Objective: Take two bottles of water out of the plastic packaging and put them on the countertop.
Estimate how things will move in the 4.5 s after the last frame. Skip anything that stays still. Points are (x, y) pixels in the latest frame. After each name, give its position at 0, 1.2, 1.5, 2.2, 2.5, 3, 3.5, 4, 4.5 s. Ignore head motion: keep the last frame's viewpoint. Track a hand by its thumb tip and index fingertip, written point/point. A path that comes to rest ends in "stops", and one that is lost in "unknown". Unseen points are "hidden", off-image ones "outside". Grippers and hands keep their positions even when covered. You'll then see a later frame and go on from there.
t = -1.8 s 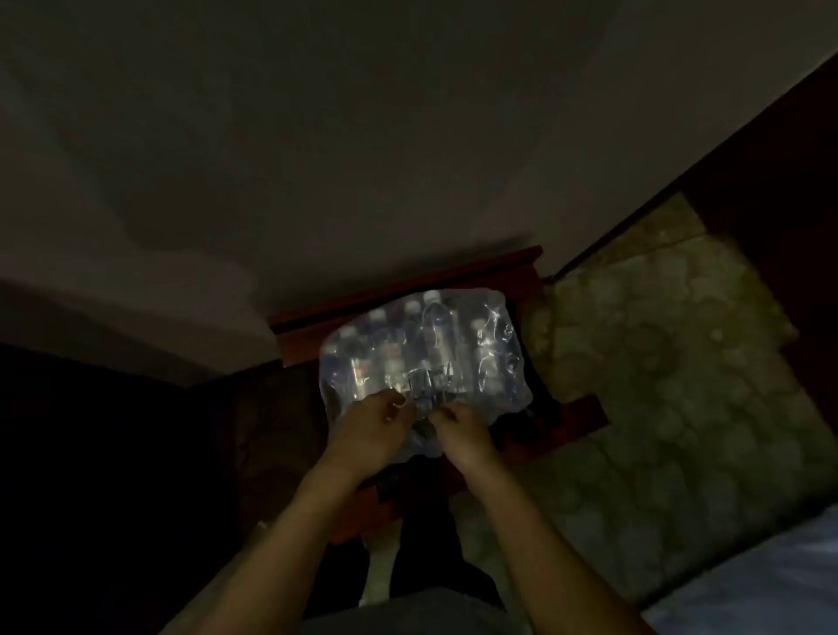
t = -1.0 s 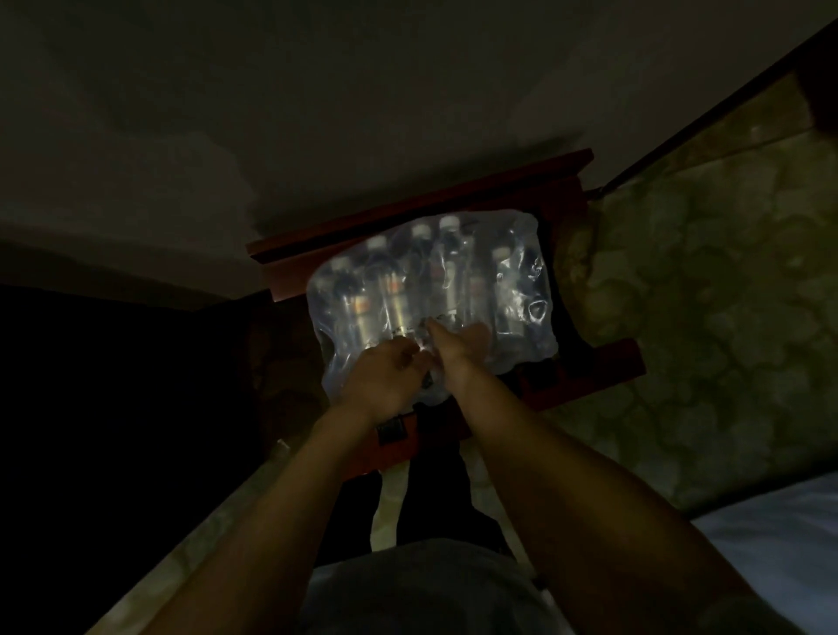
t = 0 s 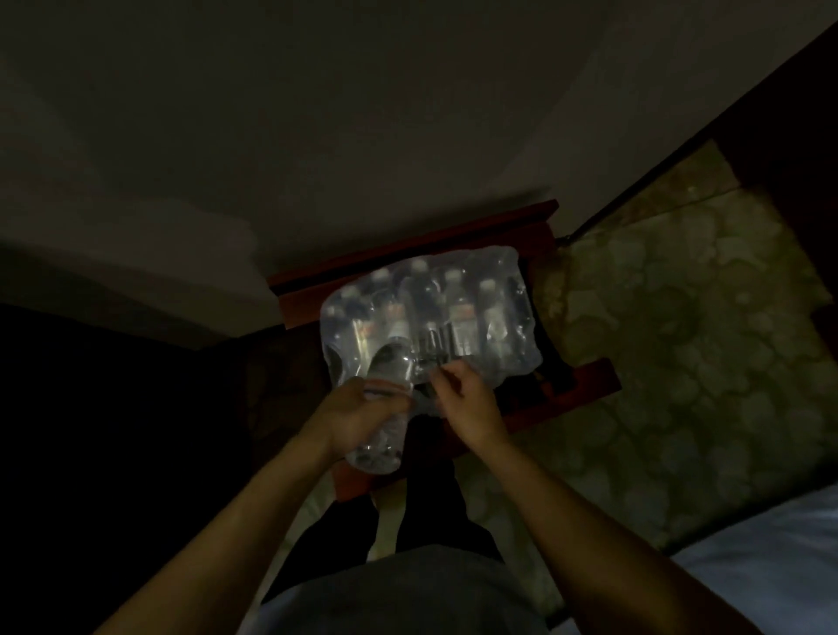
clear water bottle with white cap: (386, 403) (372, 374) (378, 369) (374, 364) (388, 350) (332, 374) hidden hidden hidden
clear water bottle with white cap: hidden (424, 346) (424, 341) (421, 354) (445, 362) (421, 340) hidden hidden hidden
left hand: (416, 398)/(406, 403) (390, 367)/(386, 366) (395, 362)/(396, 365) (395, 346)/(397, 354) (410, 328)/(401, 337) (339, 375)/(365, 365) unknown
right hand: (427, 369)/(428, 379) (394, 348)/(394, 360) (396, 331)/(386, 354) (417, 337)/(418, 357) (444, 338)/(445, 359) (427, 412)/(403, 373) unknown

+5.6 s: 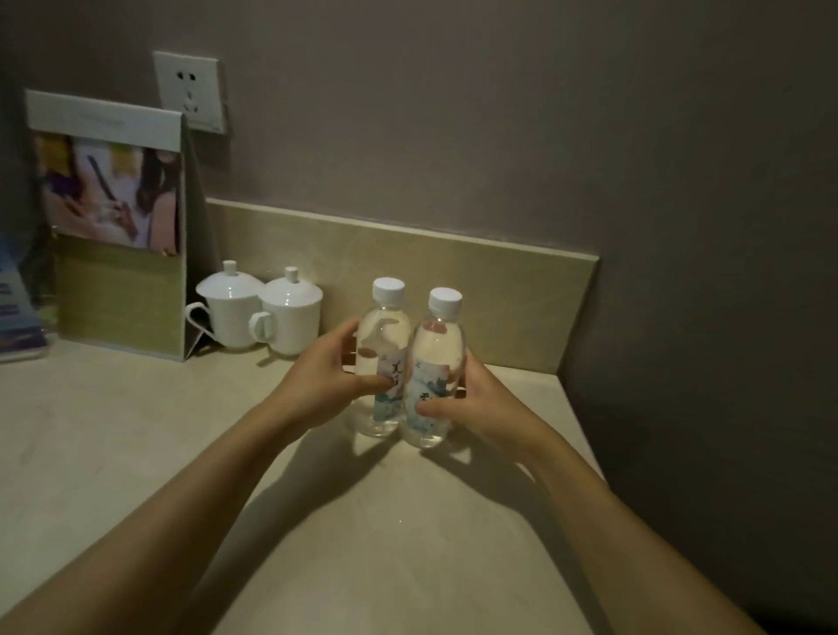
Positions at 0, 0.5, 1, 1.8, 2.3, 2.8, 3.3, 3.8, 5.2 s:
clear water bottle with white cap: (381, 359) (361, 335) (358, 327) (351, 315) (344, 305) (344, 300) (345, 299) (344, 297) hidden
clear water bottle with white cap: (433, 369) (410, 342) (404, 333) (394, 318) (387, 311) (384, 305) (385, 304) (384, 303) hidden
left hand: (393, 379)/(388, 324) (378, 376)/(359, 336) (361, 368)/(351, 337) (357, 349)/(332, 353) (345, 339)/(323, 342) (342, 337)/(327, 341) (343, 333)/(328, 338) (343, 335)/(328, 339) outside
right hand: (416, 406)/(425, 346) (385, 377)/(409, 338) (381, 366)/(413, 354) (374, 345)/(404, 337) (366, 336)/(396, 327) (366, 329)/(395, 324) (367, 327)/(395, 322) (365, 329)/(394, 323) outside

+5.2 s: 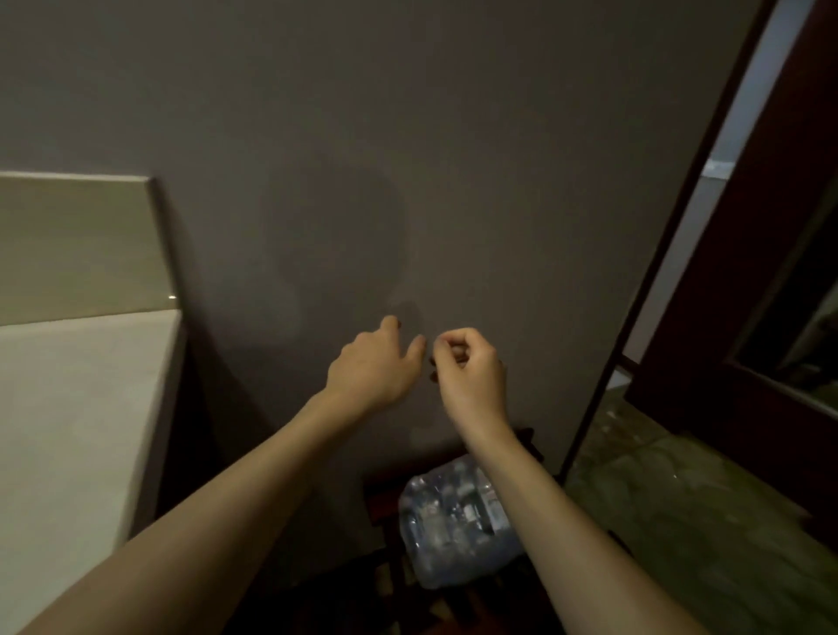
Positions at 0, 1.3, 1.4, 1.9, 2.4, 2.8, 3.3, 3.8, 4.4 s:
clear water bottle with white cap: hidden hidden hidden (485, 508) (480, 502) (472, 496) (473, 495) (482, 481) (481, 432)
clear water bottle with white cap: hidden hidden hidden hidden hidden (494, 493) (491, 492) (507, 484) (515, 433)
left hand: (424, 332)/(398, 321) (472, 494)/(476, 507) (477, 498)/(476, 509) (492, 497)/(488, 505) (485, 484)/(481, 508) (472, 491)/(475, 517) (474, 492)/(476, 517) (486, 468)/(490, 503) (499, 436)/(492, 454)
right hand: (438, 339)/(434, 347) (489, 502)/(482, 504) (497, 509)/(492, 501) (499, 522)/(492, 523) (497, 514)/(507, 504) (493, 516)/(501, 525) (474, 489)/(480, 503) (492, 469)/(502, 489) (503, 420)/(509, 434)

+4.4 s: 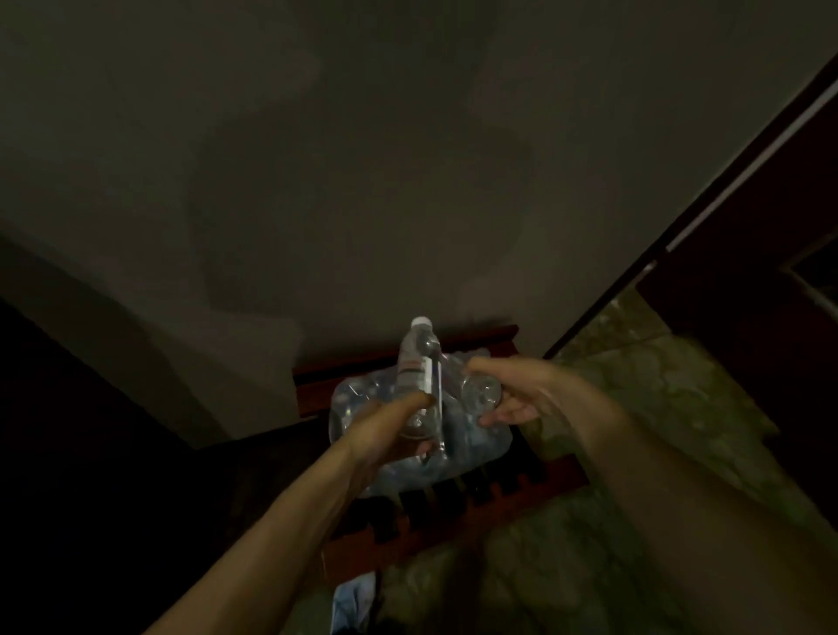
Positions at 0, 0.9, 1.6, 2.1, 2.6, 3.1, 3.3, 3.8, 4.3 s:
clear water bottle with white cap: (418, 380) outside hidden hidden hidden hidden hidden hidden hidden
clear water bottle with white cap: (474, 386) outside hidden hidden hidden hidden hidden hidden hidden
left hand: (441, 399)/(431, 410) outside unknown
right hand: (459, 366)/(465, 383) outside/(117, 294) unknown

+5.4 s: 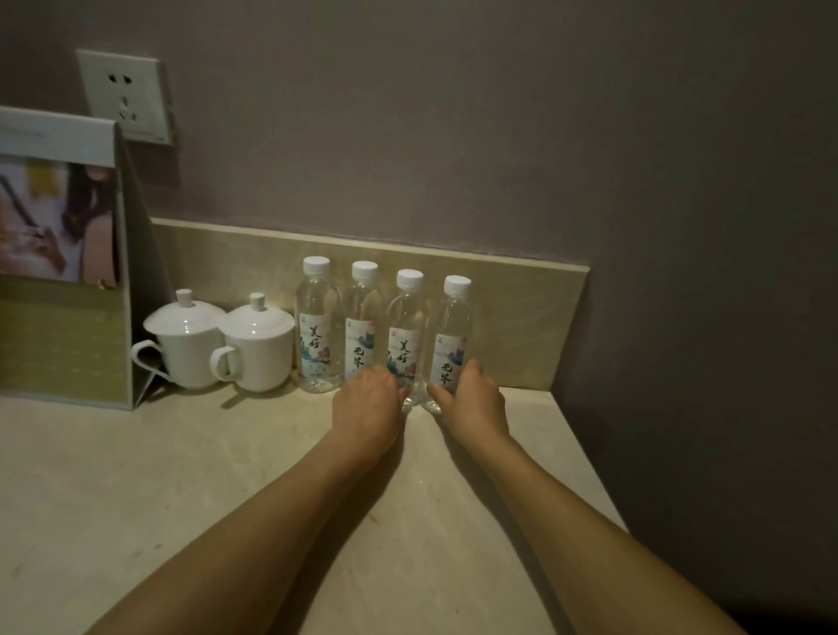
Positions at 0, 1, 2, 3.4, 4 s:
left hand: (407, 383)/(385, 378) (407, 374)/(391, 378) (436, 388)/(415, 401) outside outside
right hand: (430, 383)/(458, 375) (432, 374)/(457, 368) (466, 393)/(493, 382) outside outside

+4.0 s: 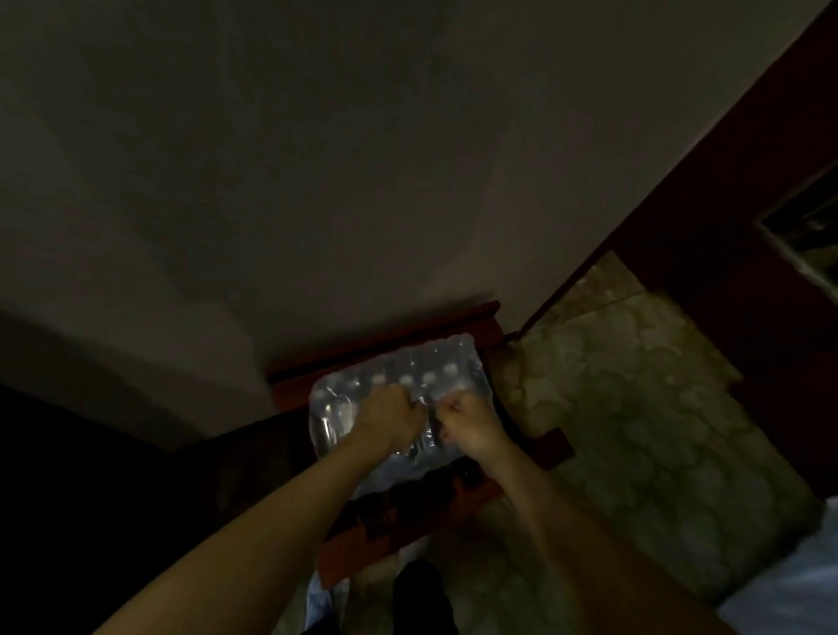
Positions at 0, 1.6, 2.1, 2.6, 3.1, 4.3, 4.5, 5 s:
clear water bottle with white cap: hidden (357, 431) (386, 428) (394, 434) (392, 424) (369, 334) (333, 291) outside
clear water bottle with white cap: hidden hidden (418, 413) (420, 423) (419, 421) (431, 331) (399, 296) (194, 147)
left hand: (421, 397)/(411, 426) (377, 437)/(347, 446) (394, 412)/(396, 420) (393, 411)/(393, 431) (393, 402)/(393, 423) (391, 343)/(377, 346) (366, 345)/(349, 312) (175, 310)/(16, 251)
right hand: (439, 410)/(436, 427) (398, 439)/(397, 447) (414, 438)/(415, 443) (406, 444)/(415, 447) (399, 407)/(397, 421) (423, 313)/(426, 328) (421, 311)/(405, 312) (302, 325)/(254, 220)

